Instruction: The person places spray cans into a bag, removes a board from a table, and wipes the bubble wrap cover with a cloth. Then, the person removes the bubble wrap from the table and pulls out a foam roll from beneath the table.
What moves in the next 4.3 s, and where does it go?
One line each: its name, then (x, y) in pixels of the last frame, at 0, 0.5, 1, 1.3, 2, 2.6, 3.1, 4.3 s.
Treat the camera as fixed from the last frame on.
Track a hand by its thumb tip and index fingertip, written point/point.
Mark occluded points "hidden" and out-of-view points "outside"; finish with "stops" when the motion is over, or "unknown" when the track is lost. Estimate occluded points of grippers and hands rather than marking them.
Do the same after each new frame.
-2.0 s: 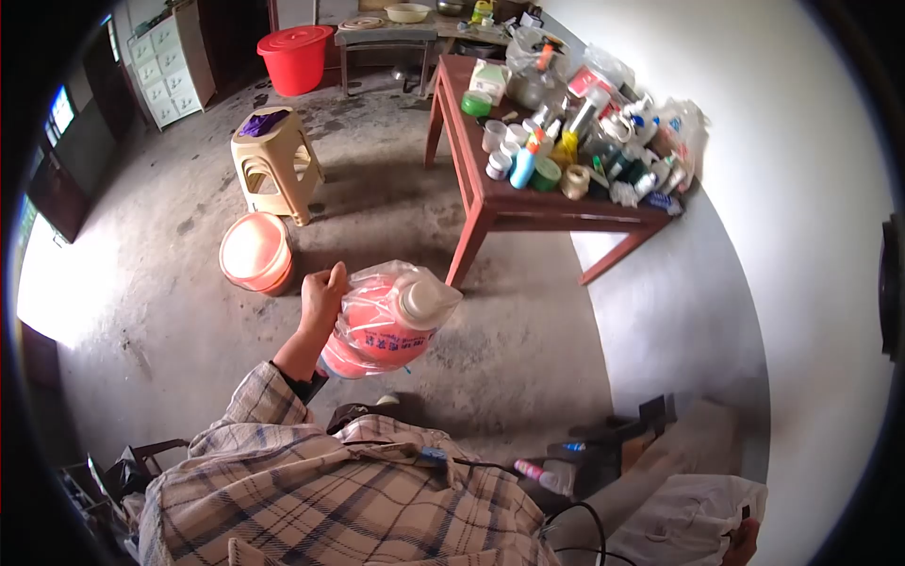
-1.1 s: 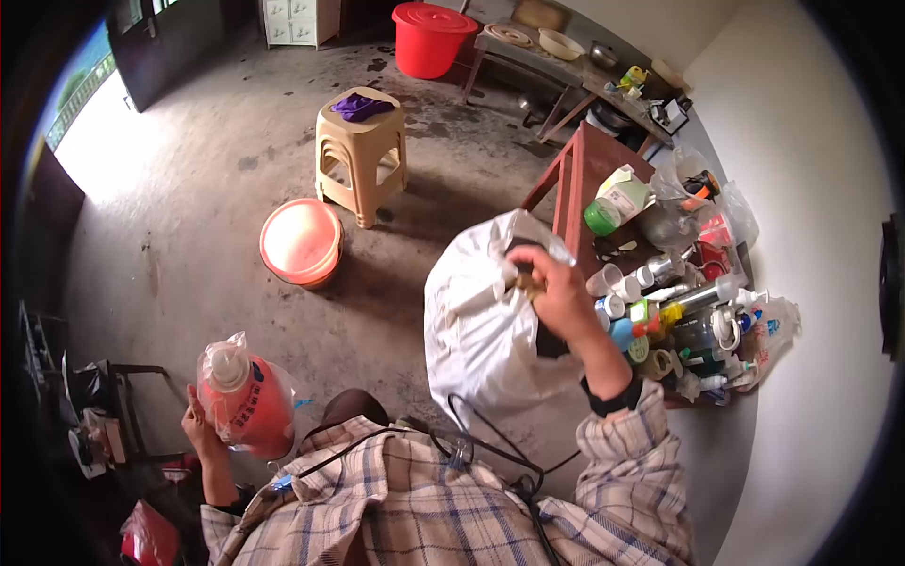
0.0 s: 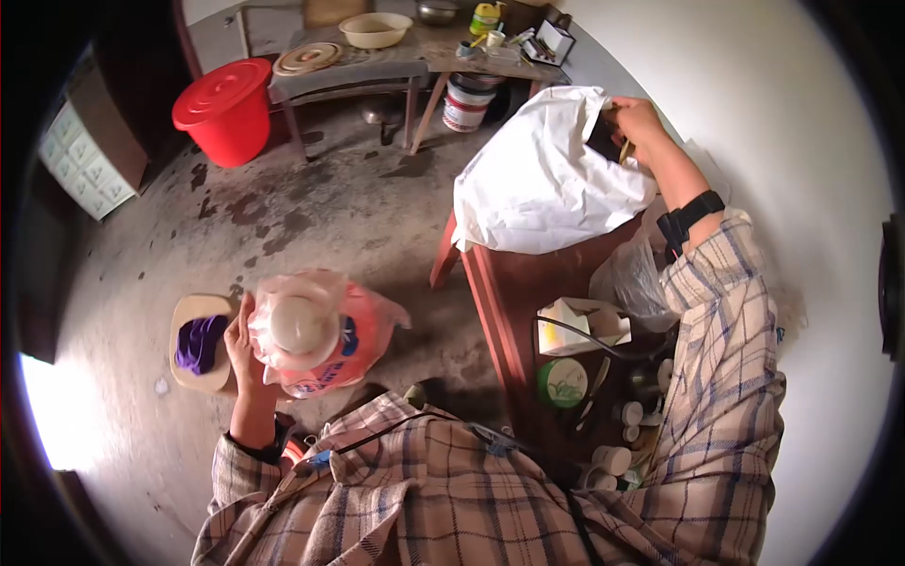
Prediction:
pink thermos wrapped in clear plastic: (320, 335) (437, 160) (539, 134) (562, 131) (567, 143) (558, 144) stops
white plastic bag: (549, 177) (610, 209) (618, 214) (623, 218) (627, 217) (617, 210) (617, 210) hidden
left hand: (246, 308)/(261, 300) (400, 93)/(406, 95) (516, 76)/(514, 94) (545, 73)/(542, 93) (548, 80)/(554, 103) (437, 153)/(434, 157) (547, 482)/(537, 477) outside
right hand: (607, 110)/(601, 96) (642, 141)/(631, 127) (647, 166)/(637, 146) (654, 157)/(646, 151) (662, 167)/(658, 140) (704, 386)/(720, 378) outside outside

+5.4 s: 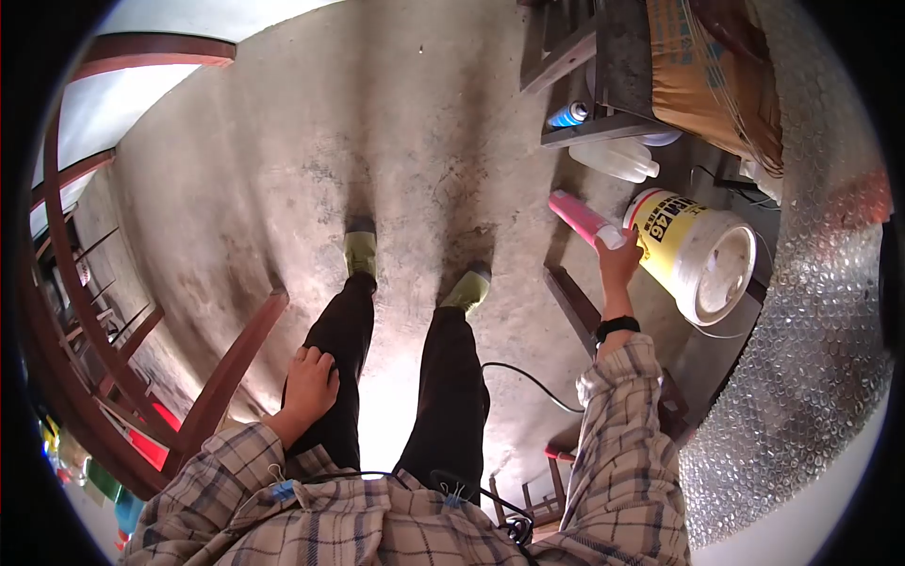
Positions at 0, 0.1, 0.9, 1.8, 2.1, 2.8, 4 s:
pink spray can with white cap: (587, 221) (587, 224) (405, 253) (351, 255) (359, 255) (478, 394) (691, 518)
blue spray can: (568, 116) (568, 116) (568, 116) (499, 104) (487, 148) (568, 404) (628, 516)
left hand: (336, 371)/(330, 362) (336, 369)/(331, 361) (404, 276)/(403, 220) (353, 257)/(333, 210) (356, 256)/(336, 201) (502, 439)/(512, 399) (684, 532)/(698, 521)
right hand: (597, 235)/(626, 226) (598, 238)/(628, 227) (438, 250)/(456, 196) (512, 115)/(528, 104) (497, 163)/(518, 151) (576, 425)/(603, 401) (631, 524)/(632, 521)

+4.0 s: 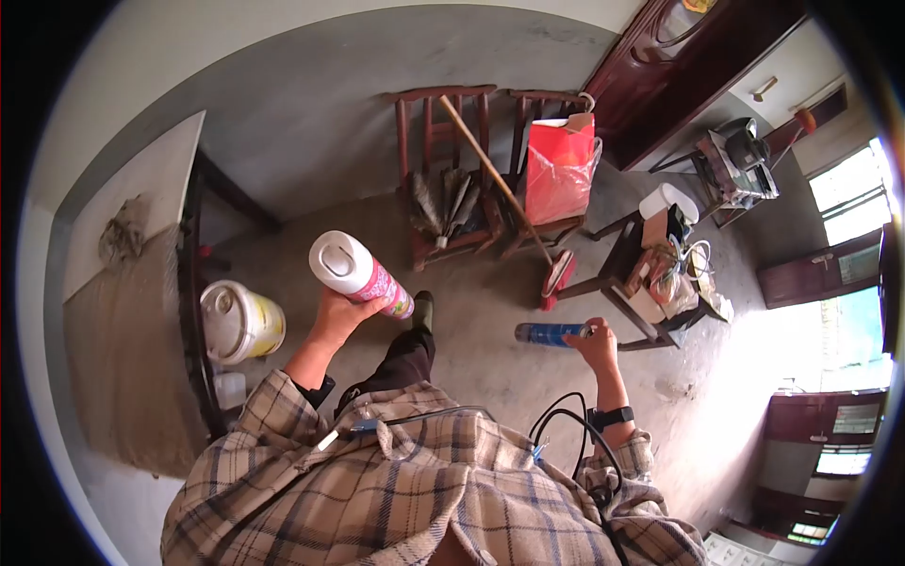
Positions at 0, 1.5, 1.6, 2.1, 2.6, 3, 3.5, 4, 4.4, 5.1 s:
pink spray can with white cap: (363, 277) (575, 64) (584, 71) (594, 68) (588, 125) (585, 125) (565, 126) hidden hidden hidden
blue spray can: (552, 334) (590, 133) (592, 139) hidden hidden hidden hidden hidden hidden hidden
left hand: (385, 291)/(370, 257) (594, 75)/(580, 67) (601, 80)/(588, 72) (611, 79)/(601, 73) (590, 134)/(578, 119) (591, 131)/(578, 120) (570, 131)/(549, 114) (505, 186)/(503, 187) (417, 286)/(422, 280) (230, 460)/(222, 452)
right hand: (561, 332)/(584, 318) (596, 134)/(591, 124) (597, 140)/(592, 131) (590, 153)/(586, 145) (588, 159)/(583, 149) (586, 149)/(581, 141) (583, 126)/(582, 114) (612, 131)/(609, 136) (514, 97)/(510, 89) (269, 307)/(271, 310)

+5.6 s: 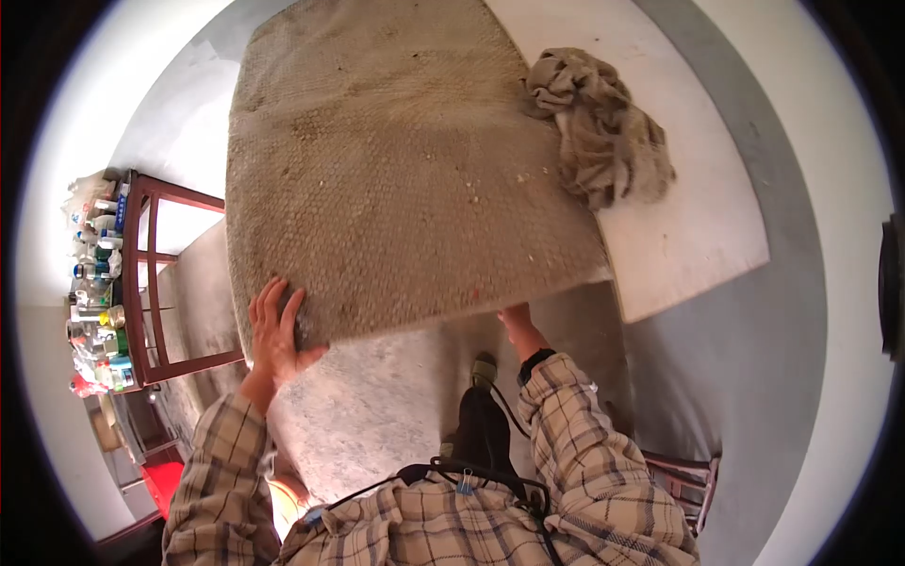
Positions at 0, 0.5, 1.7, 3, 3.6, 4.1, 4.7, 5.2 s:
white lidded bucket with yellow label: hidden hidden (494, 444) outside stops
left hand: (329, 343)/(299, 286) (326, 343)/(300, 284) (341, 325)/(313, 283) (340, 479)/(344, 463) (324, 472)/(319, 454) (273, 381)/(272, 369) (259, 331)/(240, 295) (265, 332)/(246, 297)
right hand: (499, 291)/(500, 299) (483, 273)/(486, 283) (503, 462)/(486, 468) outside outside/(418, 565) (458, 538)/(457, 537) (476, 464)/(472, 465) (659, 254)/(644, 253)

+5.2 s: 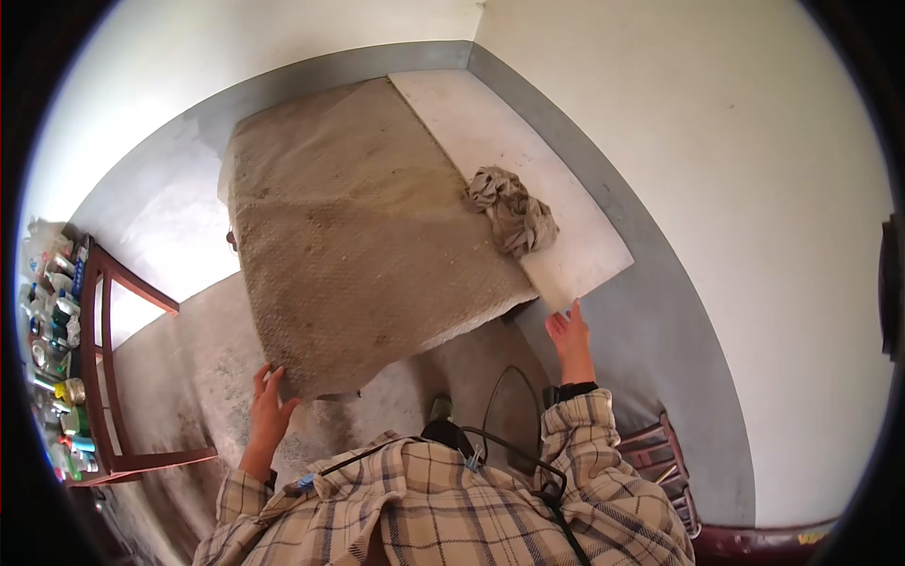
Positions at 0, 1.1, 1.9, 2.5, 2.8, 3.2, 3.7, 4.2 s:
long white board: (512, 173) (462, 224) (483, 265) (482, 272) (485, 282) (484, 285) (481, 294) (495, 379)
gray-brown cloth: (511, 211) (511, 211) (511, 211) (511, 211) (511, 211) (511, 211) (436, 333) (441, 532)
left hand: (296, 401)/(279, 368) (311, 397)/(300, 378) (336, 385)/(333, 376) (399, 218)/(392, 226) (421, 213)/(411, 217) (425, 215)/(422, 213) (426, 224)/(428, 223) (448, 473)/(460, 460)
right hand: (572, 301)/(562, 305) (431, 383)/(425, 382) (513, 439)/(503, 449) (515, 439)/(513, 430) (498, 447)/(496, 439) (494, 449)/(502, 456) (436, 344)/(466, 322) (451, 552)/(466, 541)

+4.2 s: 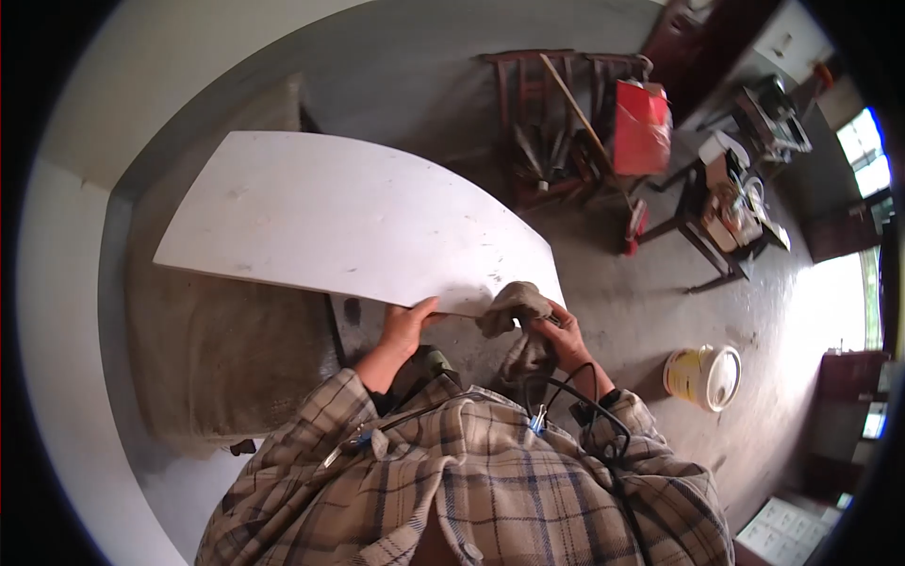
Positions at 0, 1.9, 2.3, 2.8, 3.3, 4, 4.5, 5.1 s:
long white board: (375, 226) (616, 248) (604, 246) (699, 169) (686, 52) (724, 65) (686, 89) (673, 71)
gray-brown cloth: (519, 323) (635, 385) (645, 376) (646, 379) (671, 313) (711, 260) (718, 262) (711, 242)
left hand: (432, 297)/(426, 282) (639, 329)/(637, 328) (633, 317)/(634, 306) (683, 217)/(677, 201) (693, 102)/(691, 98) (728, 81)/(726, 78) (683, 105)/(677, 107) (674, 93)/(659, 92)
right hand: (533, 320)/(529, 300) (641, 369)/(642, 369) (637, 369)/(649, 368) (656, 368)/(654, 356) (678, 298)/(680, 291) (720, 249)/(718, 245) (725, 248)/(723, 254) (711, 235)/(708, 238)

